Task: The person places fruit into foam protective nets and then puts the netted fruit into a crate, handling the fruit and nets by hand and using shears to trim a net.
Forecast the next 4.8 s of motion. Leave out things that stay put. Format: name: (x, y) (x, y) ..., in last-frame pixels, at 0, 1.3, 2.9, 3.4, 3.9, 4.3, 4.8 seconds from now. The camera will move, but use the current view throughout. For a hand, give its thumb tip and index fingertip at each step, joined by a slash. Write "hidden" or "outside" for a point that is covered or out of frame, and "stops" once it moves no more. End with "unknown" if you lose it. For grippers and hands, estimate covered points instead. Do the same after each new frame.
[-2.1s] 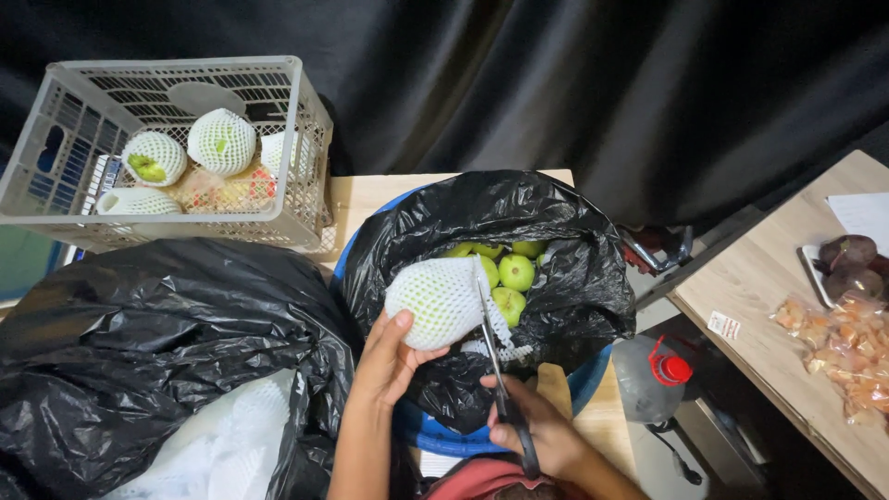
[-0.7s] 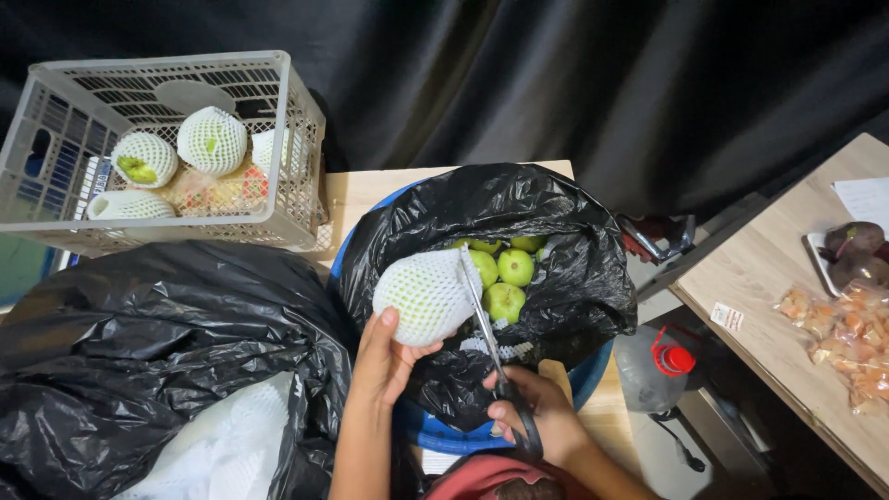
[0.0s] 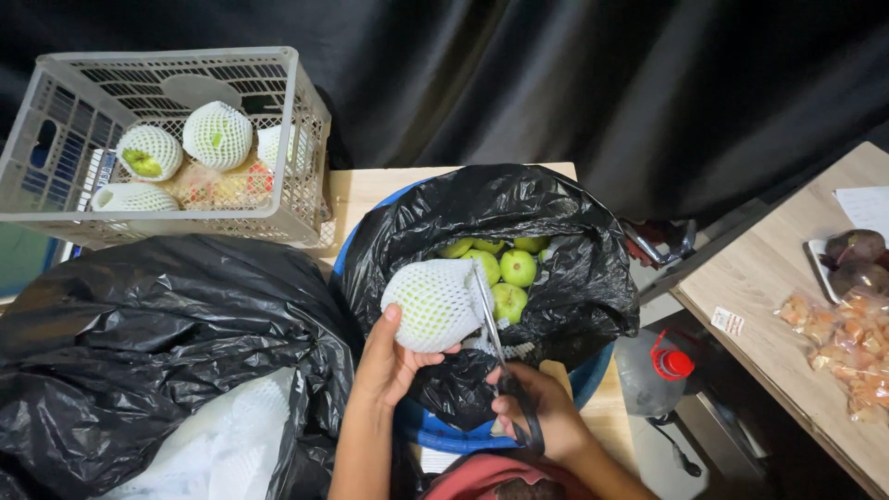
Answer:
black-handled scissors: (501, 364) (514, 352) hidden hidden (488, 351) stops
guava wrapped in white foam net: (432, 304) (432, 308) (194, 190) (195, 191) (200, 199) stops
left hand: (396, 308)/(430, 296) (381, 303)/(433, 295) (210, 185)/(184, 179) (197, 177)/(158, 175) (196, 196)/(170, 202) (190, 201)/(169, 194) (210, 192)/(172, 192)
right hand: (493, 403)/(492, 384) (503, 382)/(506, 364) unknown

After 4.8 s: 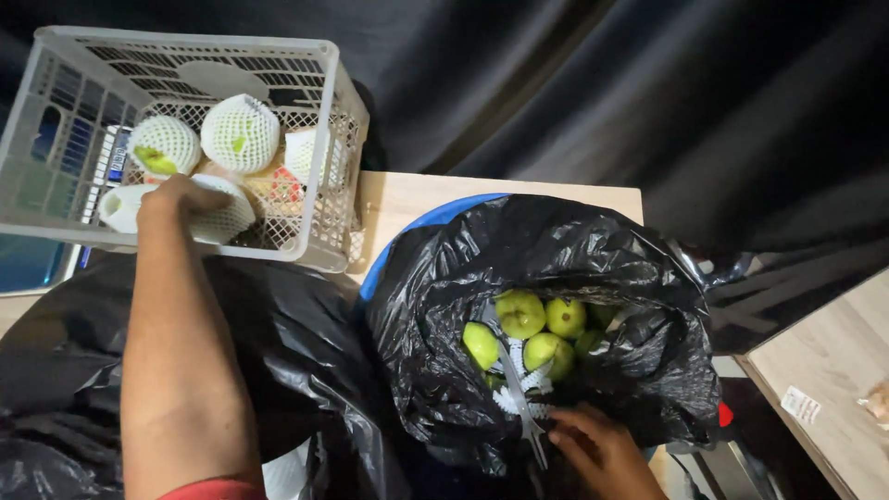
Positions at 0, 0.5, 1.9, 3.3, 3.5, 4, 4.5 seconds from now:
guava wrapped in white foam net: (218, 208) (195, 174) (226, 194) (206, 190) stops
left hand: (231, 201)/(190, 196) (213, 159)/(148, 159) (247, 194)/(184, 138) (480, 268)/(479, 205) (523, 335)/(518, 349) (492, 260)/(492, 235) (489, 283)/(502, 261)
right hand: (554, 437)/(549, 418) (554, 438)/(547, 416) (551, 430)/(543, 408) (593, 440)/(583, 426) (596, 471)/(610, 482) (594, 487)/outside outside

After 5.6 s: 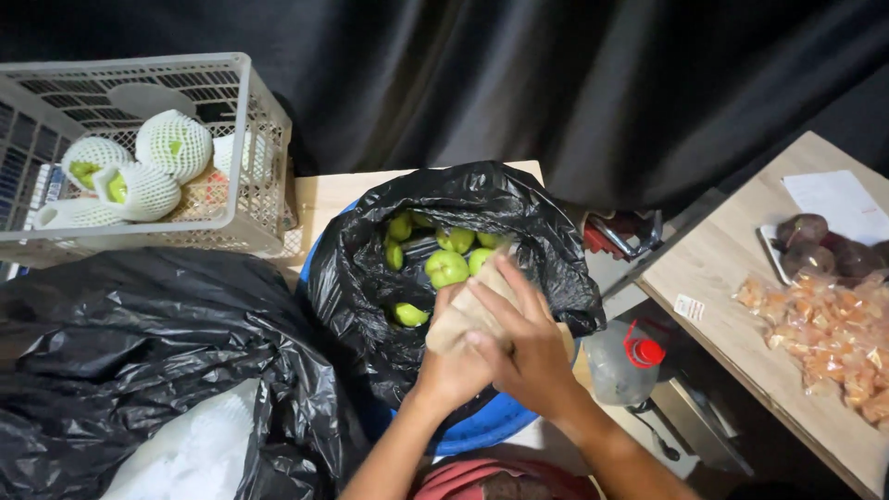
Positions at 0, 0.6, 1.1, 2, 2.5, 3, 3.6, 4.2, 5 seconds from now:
tan wiping cloth: (468, 311) (522, 350) (496, 327) (515, 334) (487, 299) (523, 375) (512, 286) (440, 329) (493, 428)
large green guava: hidden (495, 308) (480, 311) (480, 335) (498, 357) (506, 336) (505, 364) (463, 358) (470, 348)
left hand: (503, 334)/(485, 294) (516, 346)/(450, 259) (510, 352)/(465, 279) (502, 373)/(466, 295) (510, 395)/(489, 316) (496, 378)/(491, 303) (519, 416)/(492, 315) (483, 351)/(461, 319) (500, 373)/(431, 321)
right hand: (474, 331)/(471, 283) (535, 272)/(517, 265) (510, 326)/(481, 301) (508, 322)/(485, 305) (500, 296)/(488, 307) (525, 283)/(483, 297) (525, 279)/(508, 281) (460, 329)/(448, 304) (499, 334)/(476, 334)

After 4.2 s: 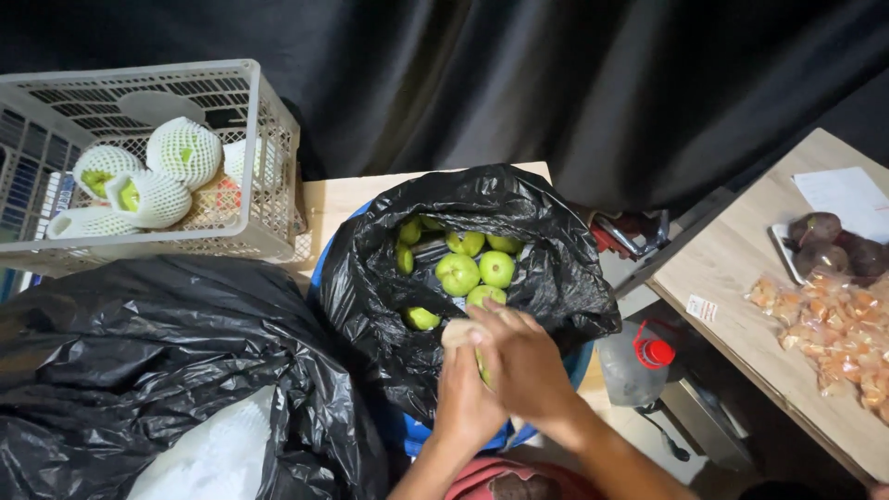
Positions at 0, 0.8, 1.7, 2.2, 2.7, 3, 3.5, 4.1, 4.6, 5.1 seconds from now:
tan wiping cloth: (463, 335) (507, 436) (442, 479) outside outside outside outside outside (468, 478) (469, 451)
large green guava: (483, 364) (489, 353) (463, 351) (469, 361) (503, 367) (499, 380) (485, 407) (467, 340) (468, 363) (463, 357)
white foam net sleeve: hidden hidden hidden hidden outside outside (398, 369) (488, 428) (412, 351) (393, 332)
left hand: (503, 357)/(481, 324) (523, 379)/(452, 327) (451, 381)/(420, 340) outside/(201, 472) outside (259, 451)/(265, 447) (353, 343)/(358, 349) (455, 371)/(458, 368) (422, 370)/(432, 377) (427, 372)/(404, 337)
right hand: (482, 335)/(467, 309) (518, 338)/(494, 339) (492, 377)/(477, 336) (508, 370)/(461, 344) (551, 362)/(466, 357) (549, 368)/(464, 361) (529, 394)/(472, 324) (470, 380)/(473, 311) (477, 416)/(475, 308) (466, 390)/(472, 303)

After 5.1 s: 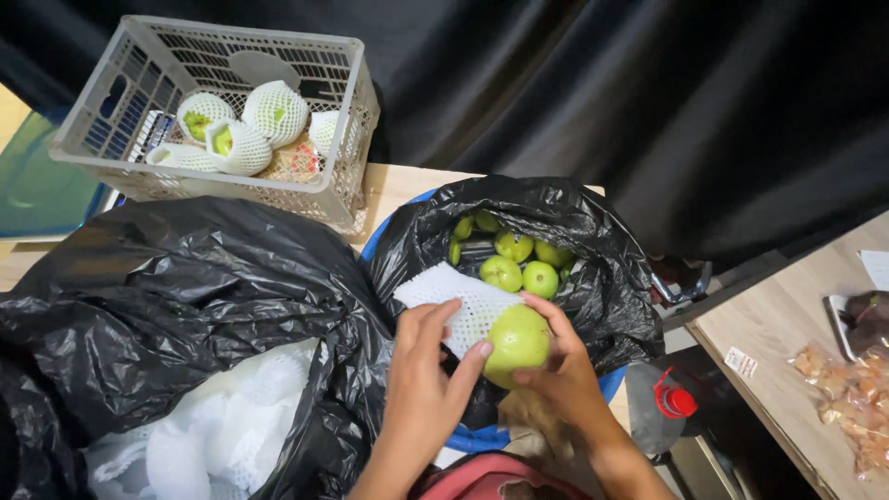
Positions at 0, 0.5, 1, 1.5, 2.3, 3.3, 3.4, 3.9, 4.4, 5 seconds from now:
large green guava: (514, 344) (527, 328) (536, 338) (521, 351) (505, 309) (538, 300) (544, 282) (557, 259) (559, 264) (559, 281)
white foam net sleeve: (457, 306) (492, 307) (534, 337) (530, 366) (493, 299) (526, 276) (532, 260) (561, 248) (559, 259) (559, 276)
left hand: (483, 348)/(465, 313) (533, 360)/(536, 349) (528, 400)/(535, 392) (494, 303)/(490, 316) (484, 317)/(477, 288) (545, 296)/(546, 280) (563, 295)/(560, 283) (568, 307)/(537, 253) (534, 297)/(543, 285) (525, 307)/(523, 274)
right hand: (510, 377)/(525, 299) (561, 331)/(543, 300) (570, 345)/(550, 309) (564, 349)/(525, 335) (557, 330)/(531, 307) (523, 332)/(541, 280) (525, 314)/(551, 263) (544, 298)/(592, 232) (552, 304)/(584, 256) (550, 324)/(595, 245)

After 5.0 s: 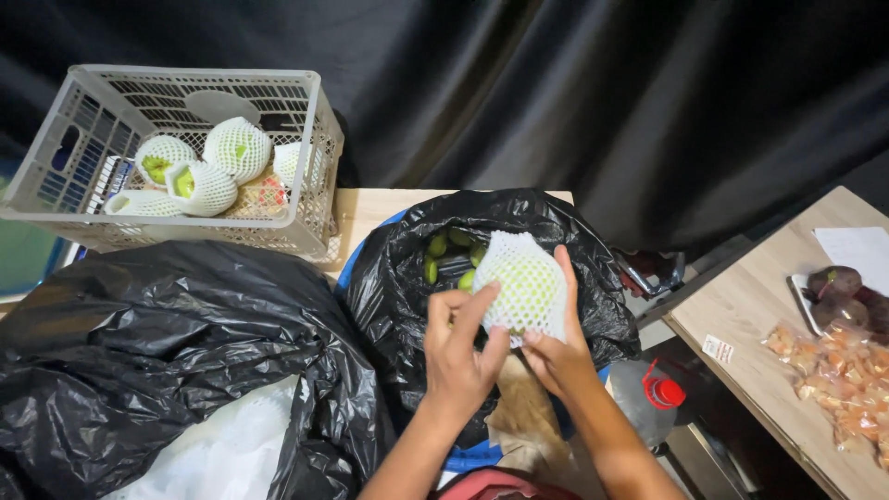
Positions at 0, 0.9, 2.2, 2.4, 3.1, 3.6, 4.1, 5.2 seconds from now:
large green guava: (524, 290) (531, 285) (162, 116) (219, 159) (260, 196) (262, 206) stops
white foam net sleeve: (524, 286) (531, 290) (154, 112) (215, 155) (259, 194) (261, 204) stops
round green guava: (475, 286) (475, 286) (475, 286) (475, 286) (475, 286) (475, 286) hidden (469, 313)
left hand: (492, 320)/(486, 288) (479, 320)/(468, 281) (211, 112)/(171, 145) (255, 157)/(182, 156) (272, 186)/(216, 184) (266, 179)/(241, 177) (492, 279)/(485, 270) (456, 311)/(454, 298)
right hand: (519, 335)/(556, 251) (528, 328)/(546, 279) (536, 318)/(522, 296) (542, 311)/(529, 292) (542, 299)/(528, 289) (559, 279)/(548, 272) (485, 309)/(485, 282) (522, 324)/(512, 296)

